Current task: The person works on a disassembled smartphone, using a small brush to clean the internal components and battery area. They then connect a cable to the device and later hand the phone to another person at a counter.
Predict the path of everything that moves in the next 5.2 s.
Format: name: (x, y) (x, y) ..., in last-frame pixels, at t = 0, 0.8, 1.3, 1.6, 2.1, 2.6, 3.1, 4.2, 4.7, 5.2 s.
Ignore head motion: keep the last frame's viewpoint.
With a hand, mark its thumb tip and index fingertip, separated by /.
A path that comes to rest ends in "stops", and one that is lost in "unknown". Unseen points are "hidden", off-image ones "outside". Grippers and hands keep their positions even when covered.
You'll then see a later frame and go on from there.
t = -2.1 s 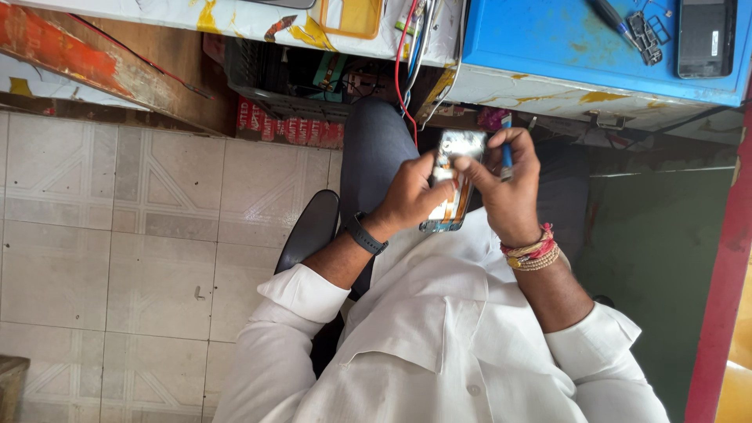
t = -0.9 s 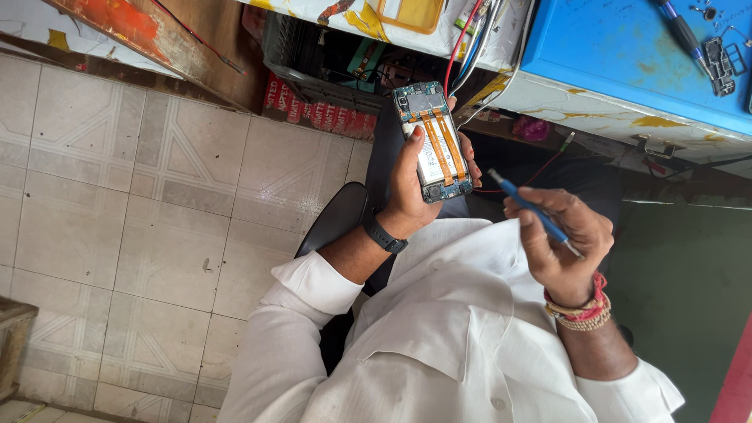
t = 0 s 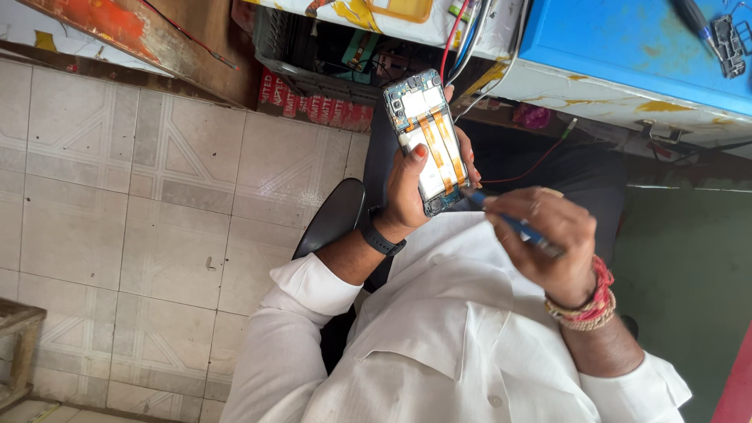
opened smartphone with exposed battery: (428, 142) (423, 146) (417, 143) (416, 147) (413, 143) (491, 186) (498, 191) (519, 191) (526, 191) (549, 204)
small blue-handled brush: (512, 222) (512, 243) (467, 251) (527, 198) (565, 239) (574, 234) (575, 230) (574, 270) (568, 286) (590, 299)
left hand: (418, 148)/(446, 93) (413, 156)/(441, 90) (415, 158)/(429, 88) (413, 166)/(434, 91) (397, 143)/(429, 83) (468, 152)/(499, 163) (480, 155)/(500, 171) (509, 167)/(529, 154) (523, 179)/(542, 149) (548, 216)/(569, 155)
right hand: (485, 214)/(494, 205) (489, 217)/(496, 212) (459, 236)/(463, 225) (502, 194)/(502, 192) (545, 217)/(530, 223) (523, 225)/(542, 213) (535, 226)/(547, 214) (540, 249)/(559, 243) (539, 254)/(557, 253) (553, 261)/(580, 255)

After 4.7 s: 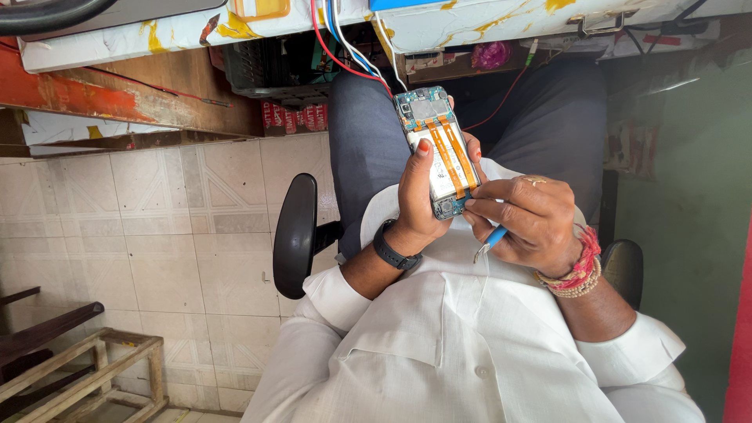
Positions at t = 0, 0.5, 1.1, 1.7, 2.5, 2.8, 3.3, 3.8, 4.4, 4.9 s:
opened smartphone with exposed battery: (439, 152) (445, 159) (474, 170) (483, 167) (484, 177) stops
small blue-handled brush: (497, 236) (518, 244) (540, 212) (524, 203) (554, 199) (565, 198) (572, 174) (559, 164) (518, 184) (516, 186)
left hand: (416, 143)/(452, 105) (424, 171)/(468, 103) (481, 177)/(498, 154) (486, 179)/(498, 158) (487, 188)/(508, 163) (485, 187)/(505, 162) (474, 185)/(503, 148) stops
right hand: (465, 210)/(472, 204) (475, 214)/(493, 201) (510, 172)/(523, 171) (504, 167)/(505, 172) (520, 168)/(522, 171) (530, 169)/(531, 163) (571, 156)/(550, 156) (518, 157)/(530, 150) (485, 171)/(492, 167) (488, 168)/(488, 170)

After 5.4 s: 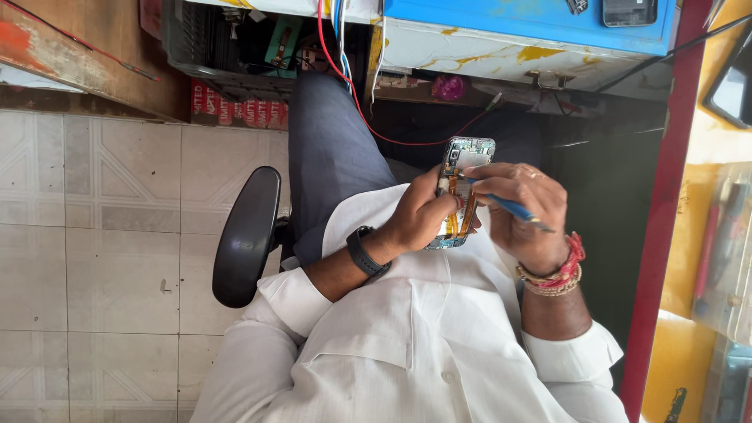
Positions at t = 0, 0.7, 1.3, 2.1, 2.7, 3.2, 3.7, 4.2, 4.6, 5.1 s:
opened smartphone with exposed battery: (459, 193) (466, 199) (460, 195) (466, 203) (469, 206) (471, 208) (472, 213) (473, 212) (462, 198) (430, 92)
small blue-handled brush: (508, 204) (515, 215) (596, 196) (524, 178) (520, 178) (519, 180) (517, 181) (519, 183) (541, 164) (596, 65)
left hand: (455, 205)/(479, 179) (459, 207)/(484, 181) (455, 205)/(480, 175) (473, 212)/(487, 187) (473, 214)/(484, 194) (474, 217)/(485, 196) (474, 219)/(487, 199) (474, 223)/(487, 200) (465, 199)/(484, 175) (419, 93)/(440, 58)
right hand: (481, 185)/(486, 187) (482, 191)/(493, 192) (571, 196)/(570, 187) (496, 188)/(500, 163) (486, 189)/(490, 173) (483, 193)/(487, 178) (484, 195)/(485, 183) (483, 195)/(487, 179) (510, 173)/(517, 146) (596, 80)/(609, 63)

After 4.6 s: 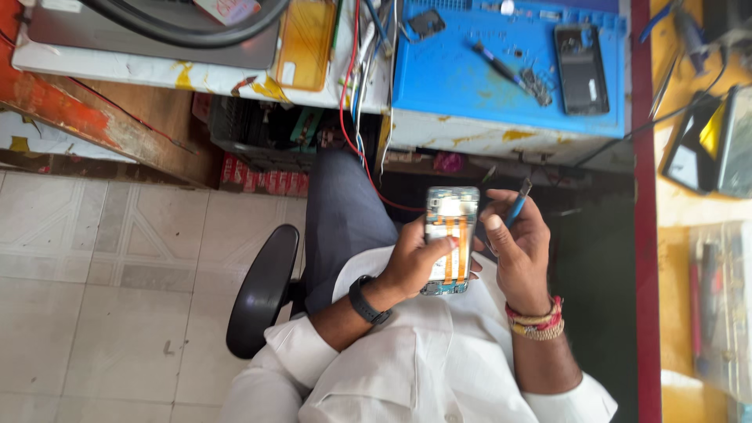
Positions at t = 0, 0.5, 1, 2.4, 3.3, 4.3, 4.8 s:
opened smartphone with exposed battery: (449, 240) (417, 153) (420, 107) (437, 114) (437, 129) (417, 135) (432, 131)
small blue-handled brush: (515, 209) (550, 129) (548, 50) (548, 50) (548, 50) (548, 50) (584, 47)
left hand: (451, 240)/(467, 220) (407, 154)/(423, 127) (392, 99)/(428, 78) (447, 125)/(446, 103) (447, 138)/(451, 122) (435, 136)/(431, 120) (447, 133)/(444, 113)
right hand: (488, 217)/(492, 194) (549, 141)/(557, 128) (556, 95)/(563, 95) (463, 93)/(473, 93) (478, 110)/(491, 100) (574, 45)/(577, 40) (576, 43)/(587, 43)

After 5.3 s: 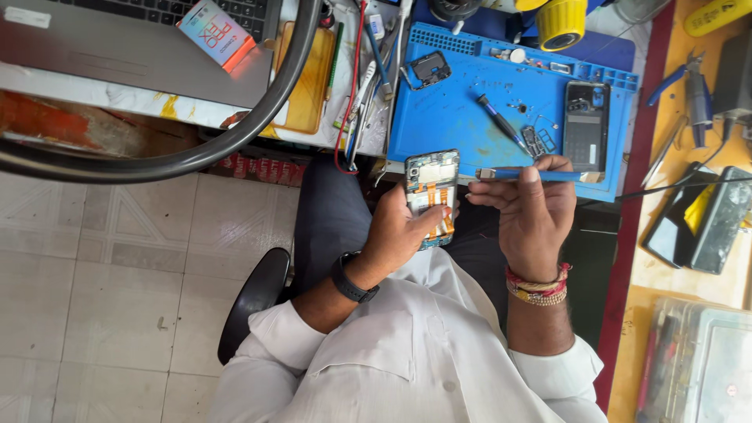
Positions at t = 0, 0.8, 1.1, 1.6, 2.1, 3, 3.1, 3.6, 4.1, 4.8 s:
opened smartphone with exposed battery: (431, 199) (426, 201) (420, 202) (418, 200) (419, 206) (412, 202) (419, 200) (417, 186) (433, 198) (462, 204)
small blue-handled brush: (538, 175) (475, 220) (472, 206) (479, 203) (503, 204) (552, 169) (526, 167) (545, 113) (577, 127) (577, 127)
left hand: (443, 209)/(443, 187) (448, 210)/(441, 187) (445, 209)/(440, 185) (444, 206)/(438, 182) (441, 207)/(439, 187) (422, 198)/(418, 181) (418, 193)/(421, 178) (381, 175)/(410, 155) (380, 170)/(438, 141) (393, 179)/(450, 156)
right hand: (531, 170)/(534, 164) (459, 193)/(468, 201) (457, 191)/(472, 195) (461, 188)/(472, 192) (476, 188)/(492, 186) (532, 163)/(532, 162) (511, 169)/(515, 162) (544, 135)/(547, 110) (469, 186)/(504, 134) (465, 194)/(518, 123)

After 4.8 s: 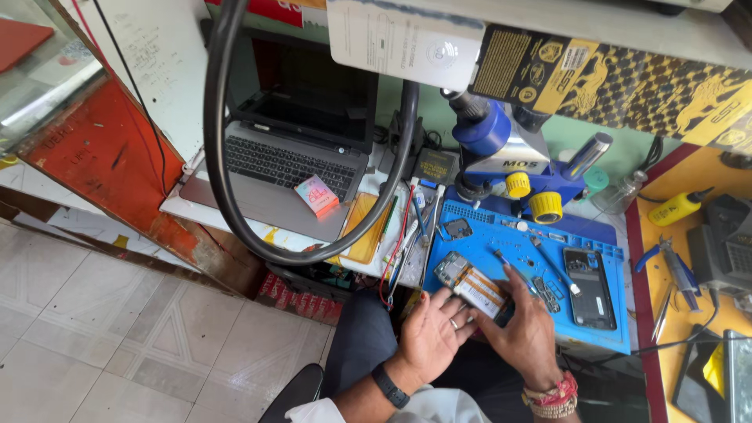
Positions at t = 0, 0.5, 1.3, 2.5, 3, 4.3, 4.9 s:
opened smartphone with exposed battery: (475, 289) (460, 278) (468, 277) (470, 258) (470, 258) hidden hidden
left hand: (422, 289)/(463, 281) (458, 302)/(459, 285) (453, 317)/(463, 316) (333, 406)/(314, 377) (299, 414)/(272, 409) outside outside
right hand: (474, 311)/(508, 261) (454, 313)/(495, 274) (472, 317)/(502, 272) (497, 353)/(520, 339) outside/(426, 403) outside (39, 292)/(18, 260)

